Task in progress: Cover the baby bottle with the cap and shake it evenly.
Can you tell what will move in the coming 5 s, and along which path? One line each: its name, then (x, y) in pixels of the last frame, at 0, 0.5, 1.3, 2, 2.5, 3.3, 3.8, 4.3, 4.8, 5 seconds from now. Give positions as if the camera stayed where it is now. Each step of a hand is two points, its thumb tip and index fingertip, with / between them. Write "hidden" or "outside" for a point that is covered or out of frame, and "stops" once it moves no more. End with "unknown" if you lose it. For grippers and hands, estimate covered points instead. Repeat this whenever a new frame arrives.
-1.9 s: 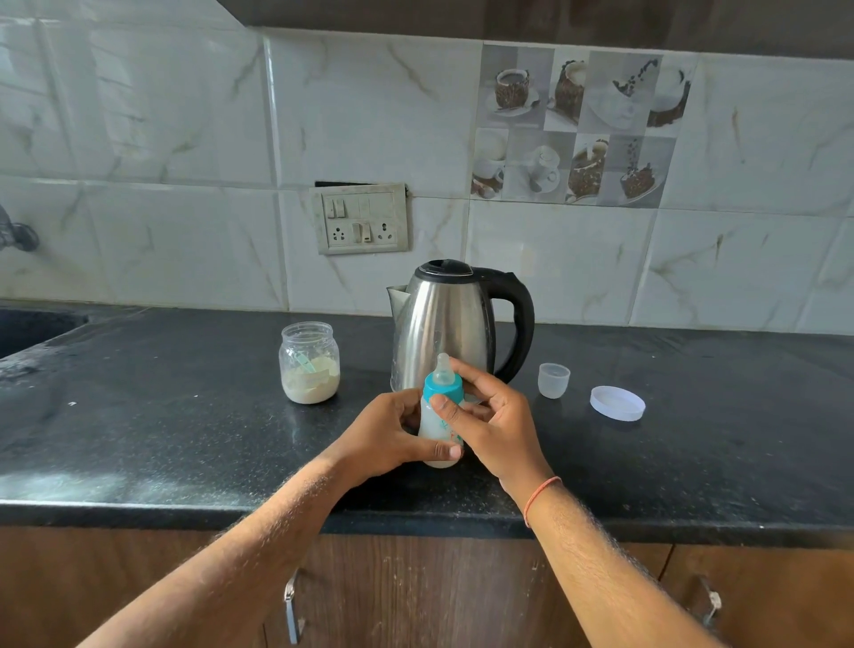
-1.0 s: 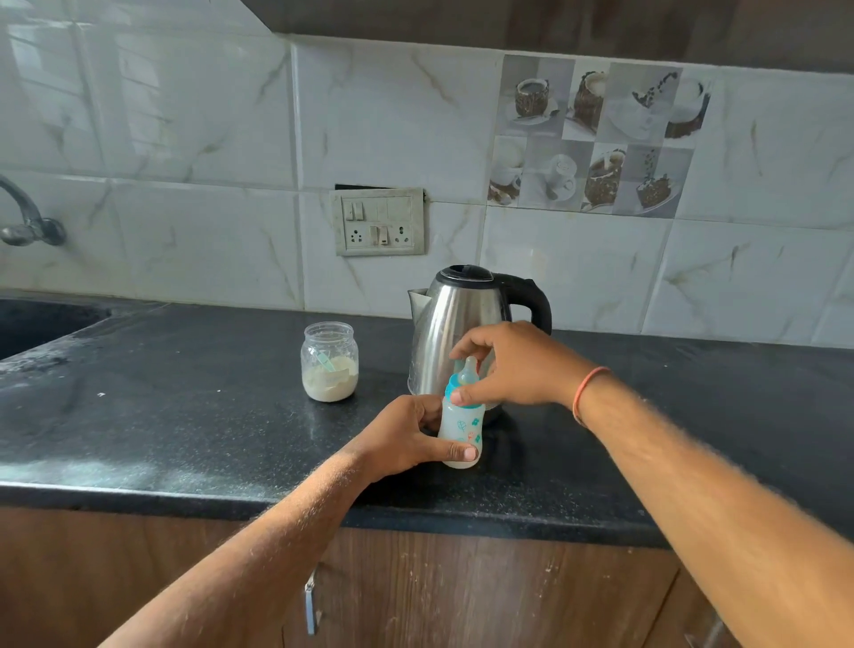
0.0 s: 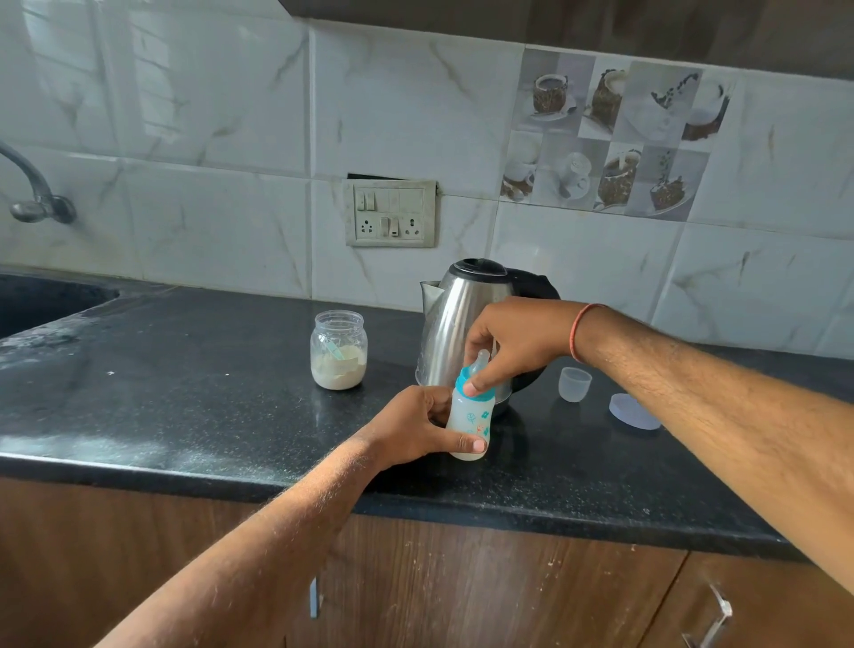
right hand: (463, 385)/(474, 367) (481, 391)/(457, 368) (484, 385)/(458, 365) (467, 388)/(465, 367) (478, 389)/(454, 366) (456, 379)/(470, 368) (459, 392)/(473, 375) (471, 400)/(450, 373) (469, 393)/(457, 361) (466, 394)/(460, 360)

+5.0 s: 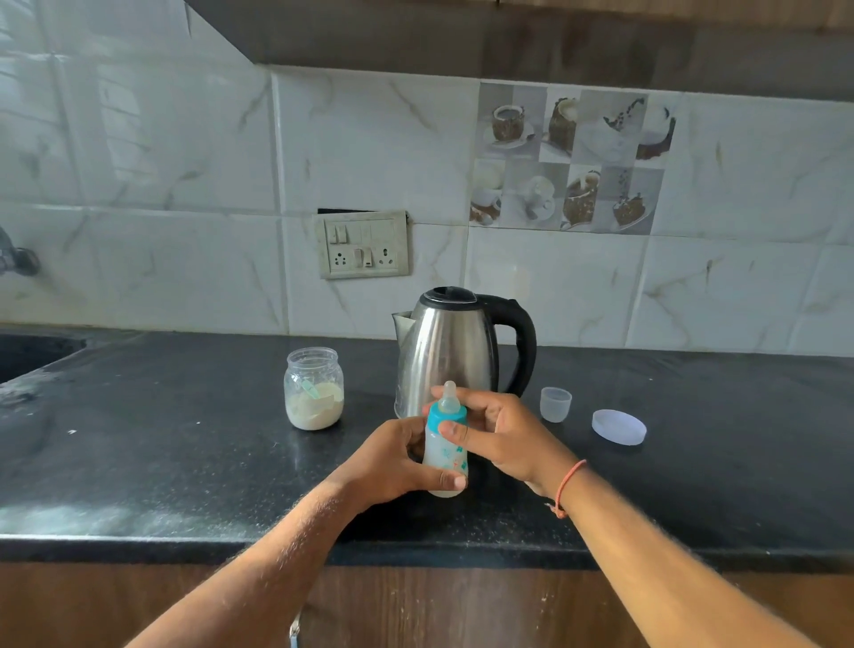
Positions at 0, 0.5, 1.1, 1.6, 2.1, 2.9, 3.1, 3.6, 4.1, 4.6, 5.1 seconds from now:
baby bottle with teal collar: (446, 449) (440, 451) (438, 446) (438, 446) (437, 446) (438, 444) (438, 444) (439, 441) (436, 440) (547, 417) (529, 415)
clear bottle cap: (555, 404) (555, 404) (555, 404) (555, 404) (534, 416) (438, 391) (440, 394) (440, 398) (438, 397) (593, 425) (569, 403)
left hand: (461, 479)/(451, 440) (467, 484)/(454, 443) (466, 479)/(453, 451) (462, 470)/(448, 437) (461, 475)/(446, 443) (464, 484)/(448, 445) (463, 482)/(447, 445) (449, 478)/(450, 455) (450, 494)/(451, 435) (462, 481)/(436, 397) (433, 420)/(430, 397)
right hand: (443, 426)/(435, 391) (433, 426)/(439, 390) (428, 426)/(441, 386) (540, 416)/(581, 384) (524, 421)/(548, 403) (436, 403)/(430, 363) (438, 410)/(432, 371) (411, 440)/(434, 374) (422, 460)/(462, 366) (537, 401)/(575, 404) (525, 397)/(568, 392)

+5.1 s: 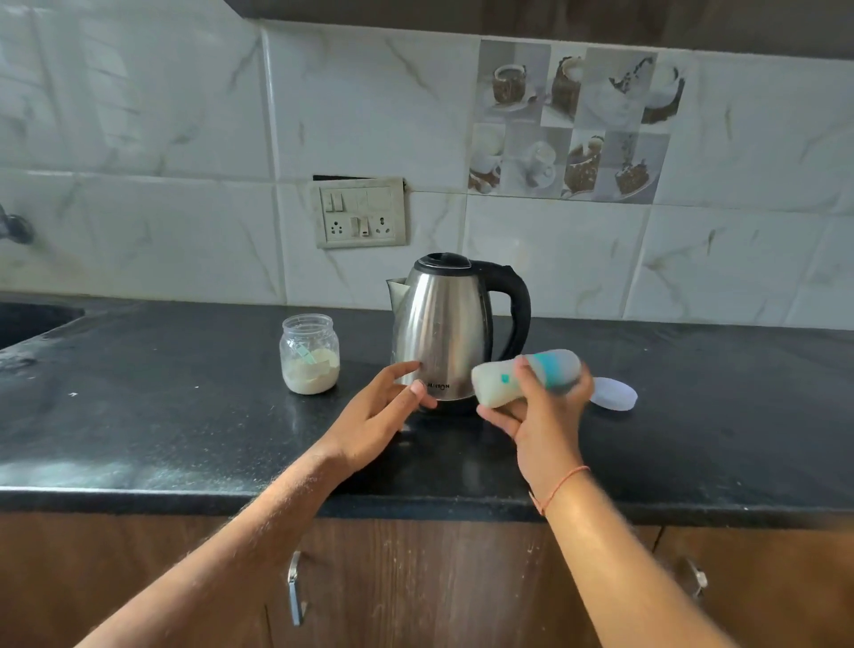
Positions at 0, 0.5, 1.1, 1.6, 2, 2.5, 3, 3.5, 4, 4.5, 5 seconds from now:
baby bottle with teal collar: (520, 379) (495, 397) (496, 396) (558, 383) (486, 399) (571, 391) (536, 381) (497, 395) (513, 381) (559, 384) (535, 379)
clear bottle cap: (560, 367) (528, 365) (529, 363) (604, 396) (518, 365) (614, 413) (579, 380) (530, 365) (556, 373) (602, 402) (579, 388)
left hand: (425, 382)/(423, 362) (432, 392)/(430, 383) (433, 399)/(431, 385) (439, 408)/(434, 385) (439, 412)/(435, 386) (438, 416)/(439, 392) (439, 419)/(441, 399) (439, 420)/(441, 403) (440, 412)/(439, 394) (439, 409)/(435, 386) (434, 409)/(422, 356)
right hand: (517, 362)/(560, 358) (504, 373)/(535, 356) (509, 372)/(535, 358) (558, 365)/(582, 374) (493, 376)/(521, 356) (568, 370)/(593, 386) (546, 366)/(558, 370) (508, 371)/(539, 357) (518, 364)/(557, 364) (550, 361)/(576, 376) (536, 363)/(570, 373)

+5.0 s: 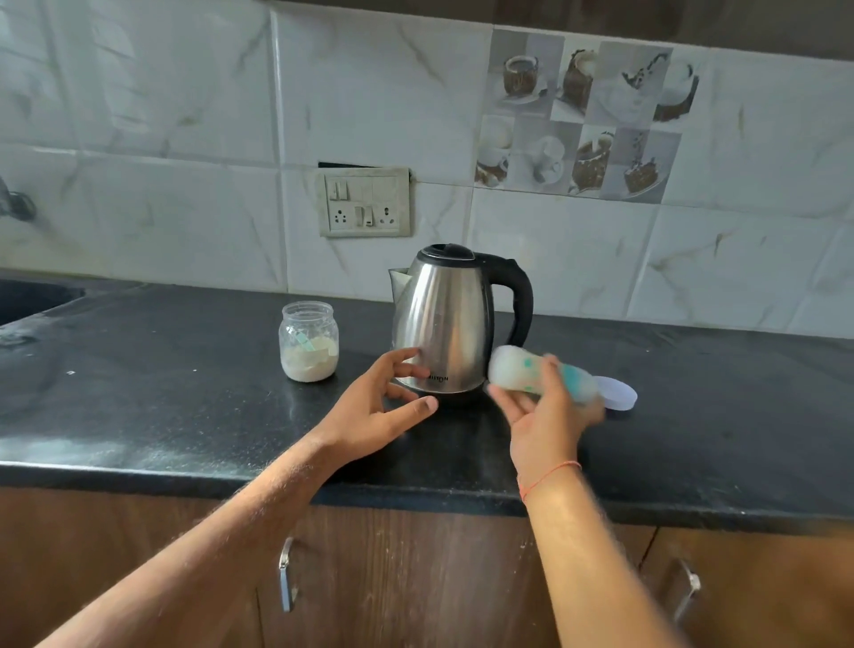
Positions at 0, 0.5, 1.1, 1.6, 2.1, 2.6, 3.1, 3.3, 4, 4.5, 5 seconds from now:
baby bottle with teal collar: (535, 374) (489, 385) (500, 375) (479, 390) (476, 387) (502, 374) (500, 374) (470, 383) (463, 383) (503, 377) (558, 384)
clear bottle cap: (579, 385) (527, 359) (541, 361) (511, 358) (510, 360) (545, 365) (543, 367) (506, 357) (500, 355) (543, 364) (602, 406)
left hand: (432, 400)/(422, 347) (436, 403)/(426, 350) (438, 402)/(427, 352) (438, 403)/(429, 355) (433, 402)/(427, 360) (427, 384)/(424, 359) (432, 391)/(427, 362) (445, 407)/(427, 377) (442, 407)/(438, 413) (432, 394)/(429, 366) (433, 391)/(428, 363)
right hand: (536, 359)/(571, 370) (494, 362)/(527, 353) (506, 354)/(542, 352) (497, 356)/(524, 352) (497, 354)/(531, 354) (514, 348)/(551, 355) (506, 348)/(545, 354) (469, 352)/(508, 339) (457, 371)/(502, 333) (503, 354)/(549, 349) (542, 354)/(586, 376)

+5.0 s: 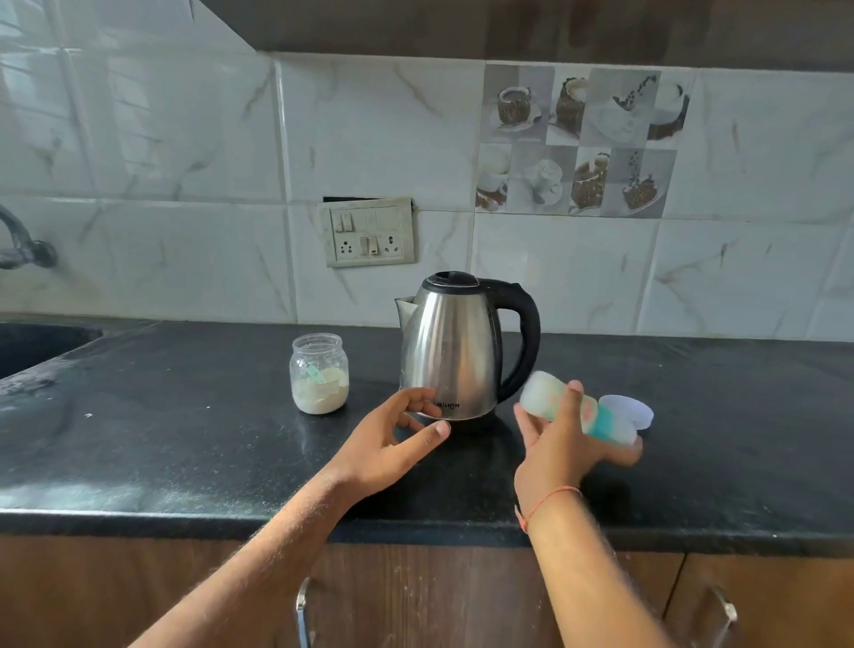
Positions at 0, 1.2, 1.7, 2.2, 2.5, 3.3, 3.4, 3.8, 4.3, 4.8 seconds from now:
baby bottle with teal collar: (570, 406) (539, 398) (575, 404) (548, 396) (570, 401) (562, 396) (530, 398) (527, 397) (503, 407) (497, 409)
clear bottle cap: (617, 428) (586, 401) (618, 430) (592, 405) (613, 423) (609, 413) (575, 393) (572, 393) (542, 383) (536, 386)
right hand: (552, 377)/(598, 396) (540, 368)/(571, 384) (565, 370)/(586, 396) (549, 371)/(586, 385) (561, 376)/(595, 397) (561, 374)/(594, 392) (539, 373)/(571, 383) (535, 370)/(566, 379) (524, 371)/(549, 380) (525, 370)/(546, 378)

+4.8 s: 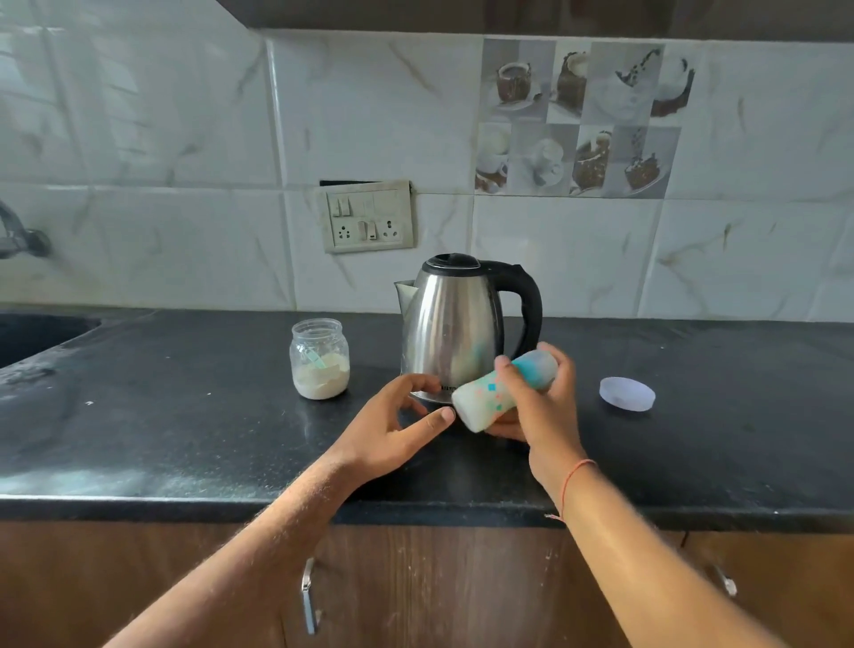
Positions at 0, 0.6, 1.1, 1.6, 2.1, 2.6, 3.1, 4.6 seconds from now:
baby bottle with teal collar: (499, 391) (482, 394) (457, 391) (459, 385) (457, 391) (471, 387) (529, 376) (493, 394)
clear bottle cap: (538, 367) (521, 371) (498, 360) (498, 358) (495, 360) (509, 360) (573, 371) (525, 360)
left hand: (446, 405)/(439, 384) (466, 439)/(446, 393) (447, 403)/(447, 425) (449, 416)/(452, 407) (444, 398)/(450, 410) (461, 425)/(453, 408) (462, 429)/(441, 368) (461, 466)/(440, 367)
right hand: (526, 351)/(547, 360) (492, 353)/(507, 361) (473, 364)/(490, 345) (470, 374)/(495, 349) (453, 395)/(487, 340) (468, 374)/(509, 343) (529, 360)/(568, 357) (506, 359)/(540, 348)

